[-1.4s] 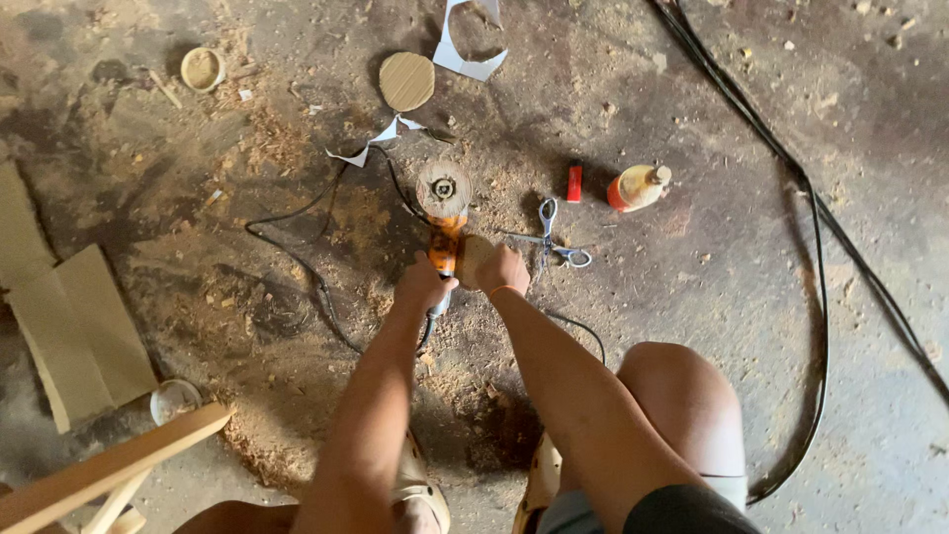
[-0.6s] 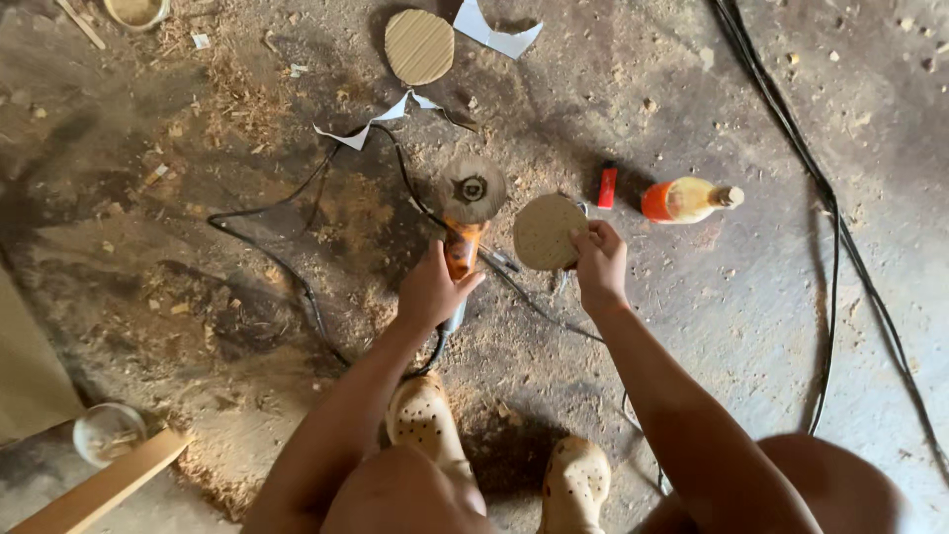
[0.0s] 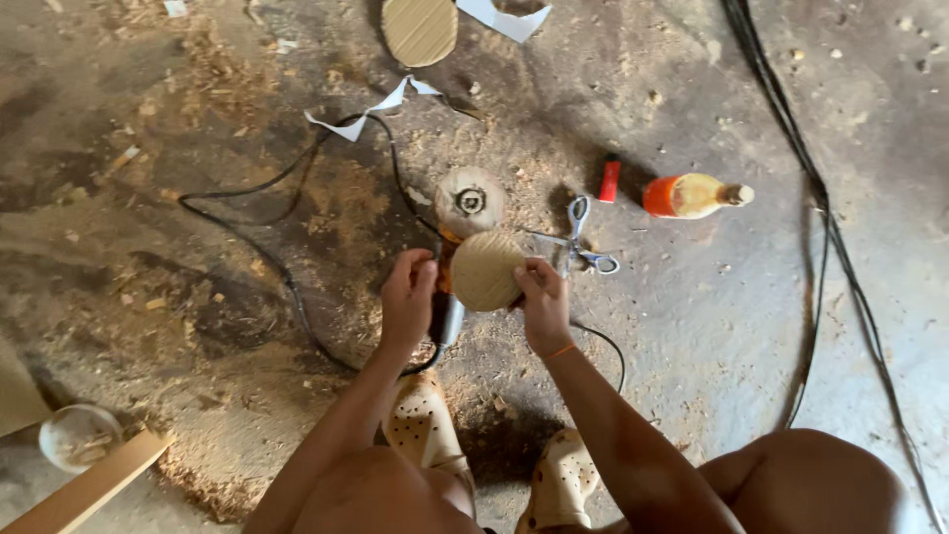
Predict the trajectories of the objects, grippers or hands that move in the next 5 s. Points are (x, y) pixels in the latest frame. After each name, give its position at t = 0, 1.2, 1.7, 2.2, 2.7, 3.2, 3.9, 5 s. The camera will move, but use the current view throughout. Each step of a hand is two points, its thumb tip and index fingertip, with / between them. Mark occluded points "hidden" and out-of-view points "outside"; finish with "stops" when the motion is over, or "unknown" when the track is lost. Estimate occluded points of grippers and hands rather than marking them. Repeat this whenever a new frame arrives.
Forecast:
cardboard disc with one white side: (488, 271) (492, 295) stops
glue bottle with orange label: (691, 196) (542, 271) (484, 294) (554, 209) (556, 189) (561, 176) (565, 167) (569, 169)
small bottle cap: (743, 194) (538, 245) hidden hidden hidden (434, 232) (442, 235) (447, 233)
left hand: (433, 265)/(431, 256) (509, 299)/(500, 264) (443, 288)/(432, 302) (379, 235)/(392, 242) (326, 241)/(324, 248) (435, 238)/(425, 243) (442, 239)/(433, 244) (445, 237)/(437, 242)
right hand: (517, 271)/(512, 269) (525, 309)/(534, 251) (478, 325)/(478, 279) (557, 235)/(561, 207) (560, 217)/(558, 179) (577, 199)/(554, 156) (575, 179)/(559, 156) (567, 194)/(544, 157)

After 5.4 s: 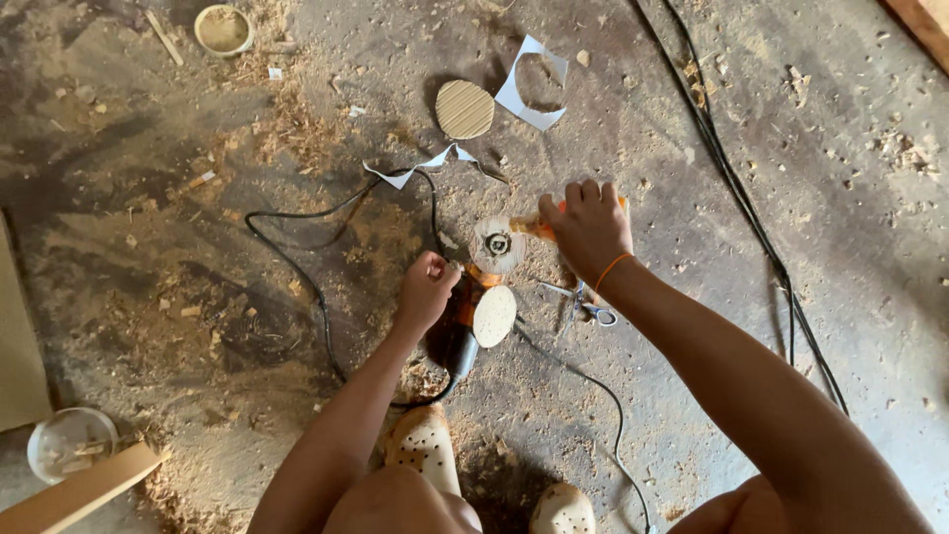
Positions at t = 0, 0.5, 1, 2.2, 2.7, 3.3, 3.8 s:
glue bottle with orange label: (564, 221) (564, 221) (564, 219) (576, 237) (565, 249) (583, 265) (571, 275)
left hand: (456, 267)/(448, 275) (458, 269)/(451, 276) (460, 269)/(450, 276) (461, 274)/(452, 279) (460, 276)/(451, 279) (457, 282)/(449, 289) (459, 289)/(451, 296)
right hand: (567, 221)/(549, 196) (566, 224)/(548, 196) (566, 224)/(547, 195) (543, 245)/(585, 213) (532, 260)/(577, 221) (562, 261)/(592, 250) (549, 279)/(588, 268)

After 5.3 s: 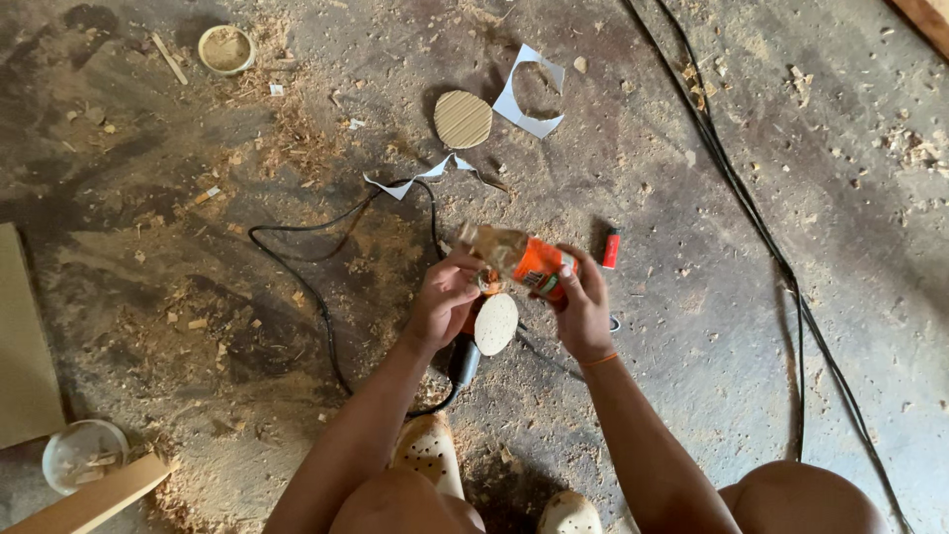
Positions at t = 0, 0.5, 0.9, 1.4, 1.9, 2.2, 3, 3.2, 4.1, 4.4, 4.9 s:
glue bottle with orange label: (526, 260) (576, 233) (576, 237) (561, 230) (556, 225) (554, 225) (559, 226) (562, 228) (549, 235) (535, 260) (564, 276)
small bottle cap: hidden hidden hidden hidden hidden hidden (446, 283) (448, 285) (443, 284) (434, 281) (492, 250)
left hand: (478, 293)/(481, 271) (457, 282)/(457, 272) (461, 287)/(461, 275) (463, 290)/(462, 278) (463, 291)/(462, 281) (463, 291)/(461, 280) (444, 285)/(447, 282) (448, 290)/(450, 284) (447, 288)/(447, 282) (439, 283)/(438, 275) (487, 259)/(489, 255)
right hand: (566, 264)/(558, 246) (600, 243)/(612, 218) (599, 240)/(610, 210) (582, 231)/(594, 201) (574, 225)/(587, 192) (574, 226)/(585, 192) (578, 229)/(590, 196) (587, 229)/(597, 200) (584, 230)/(583, 214) (572, 255)/(567, 240) (612, 275)/(591, 260)

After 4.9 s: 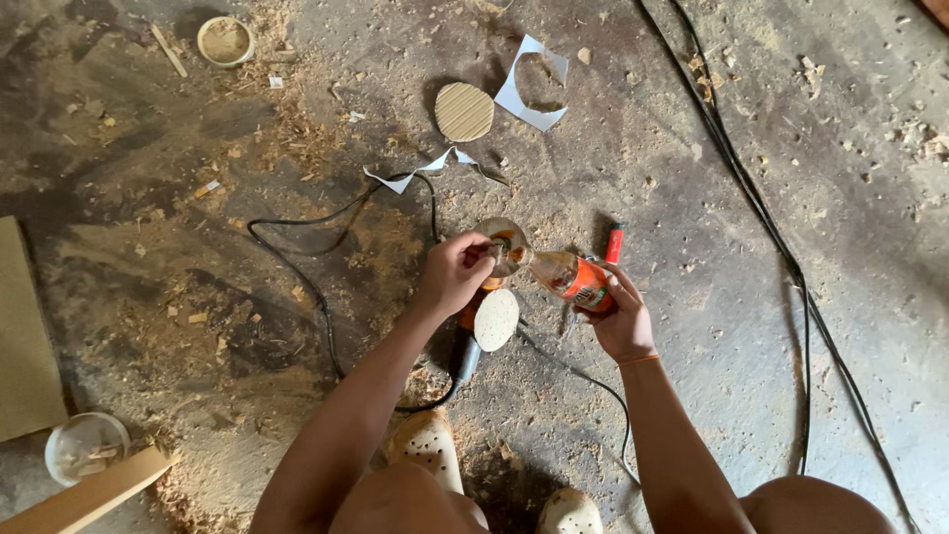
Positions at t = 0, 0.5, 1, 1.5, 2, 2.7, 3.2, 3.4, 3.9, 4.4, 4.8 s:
cardboard disc with one white side: (495, 319) (495, 319) (495, 319) (498, 320) (494, 319) (490, 316) (492, 321) (498, 327) (548, 266) (500, 261) (511, 243)
glue bottle with orange label: (566, 277) (561, 280) (556, 280) (578, 281) (675, 287) (692, 296) (681, 311) stops
small bottle cap: (494, 251) (499, 261) (491, 249) (603, 237) (677, 229) (759, 291) (725, 315) stops
left hand: (490, 260)/(492, 255) (495, 266)/(496, 259) (476, 250)/(479, 238) (487, 319)/(464, 306) (486, 317)/(469, 299) (481, 317)/(466, 316) (471, 312)/(465, 314) (475, 315)/(474, 313) (474, 314)/(461, 297) (489, 331)/(458, 292) (493, 327)/(461, 289)
right hand: (615, 277)/(595, 262) (606, 279)/(592, 266) (601, 276)/(581, 268) (619, 283)/(610, 276) (703, 312)/(673, 298) (651, 302)/(674, 281) (648, 326)/(676, 332) (594, 325)/(595, 332) (535, 269)/(545, 237) (474, 272)/(497, 234) (483, 257)/(504, 223)

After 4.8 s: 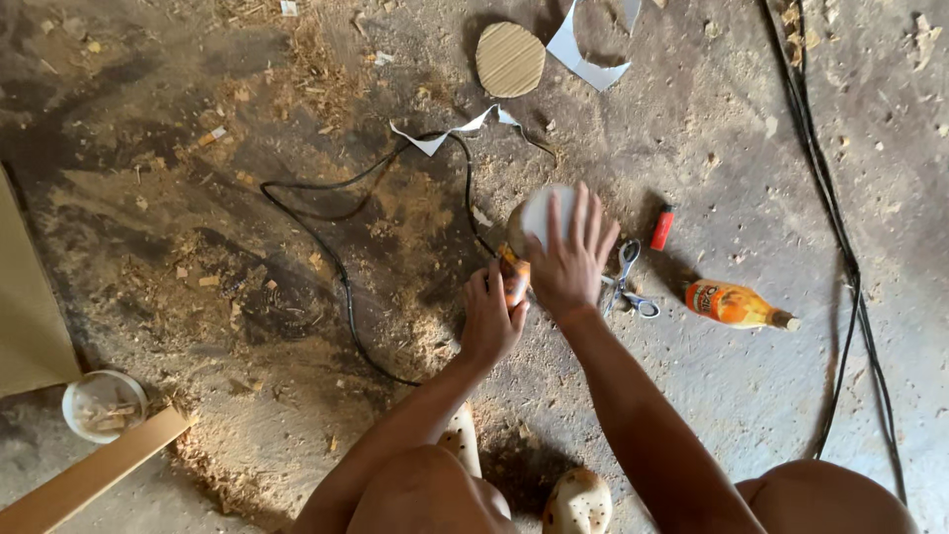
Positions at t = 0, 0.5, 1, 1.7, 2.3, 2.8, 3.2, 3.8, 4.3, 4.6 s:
orange angle grinder: (515, 279) (513, 293) (516, 289) (515, 291) (515, 291) (517, 290) (514, 293) (514, 290) (510, 302) (516, 295)
cardboard disc with one white side: (558, 221) (539, 239) (565, 229) (558, 225) (562, 257) (568, 217) (558, 215) (569, 240) (534, 220) (560, 219)
right hand: (525, 234)/(551, 194) (509, 254)/(533, 210) (526, 243)/(552, 202) (525, 237)/(547, 196) (530, 262)/(555, 220) (534, 235)/(556, 195) (523, 235)/(545, 193) (532, 254)/(550, 213) (506, 249)/(520, 210) (526, 246)/(542, 205)

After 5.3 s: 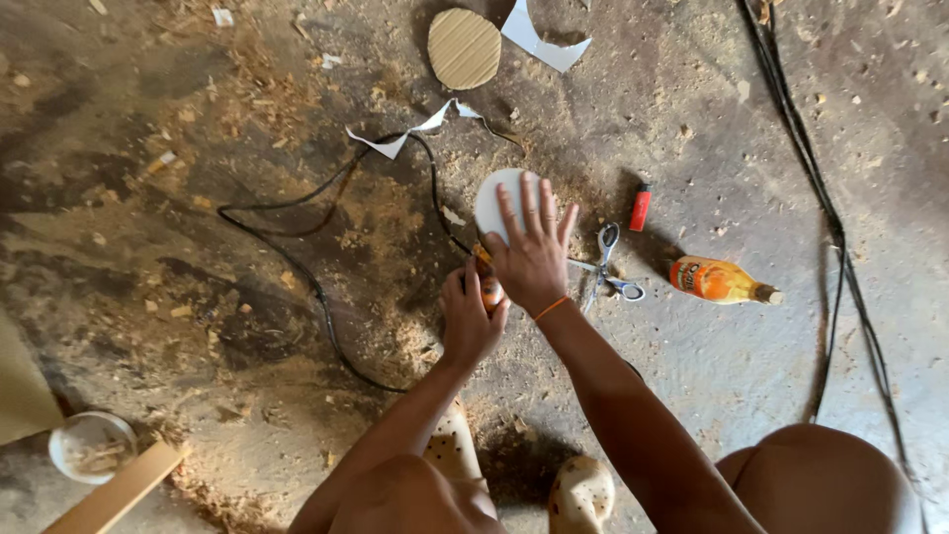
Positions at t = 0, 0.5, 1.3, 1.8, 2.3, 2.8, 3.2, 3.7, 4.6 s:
cardboard disc with one white side: (513, 206) (509, 242) (529, 207) (499, 230) (525, 223) (508, 224) (524, 240) (567, 223) (512, 214)
right hand: (490, 238)/(499, 196) (490, 265)/(500, 219) (505, 230)/(515, 185) (485, 254)/(488, 208) (503, 244)/(510, 200) (483, 245)/(496, 199) (511, 271)/(520, 232) (599, 231)/(579, 200) (476, 272)/(511, 215)

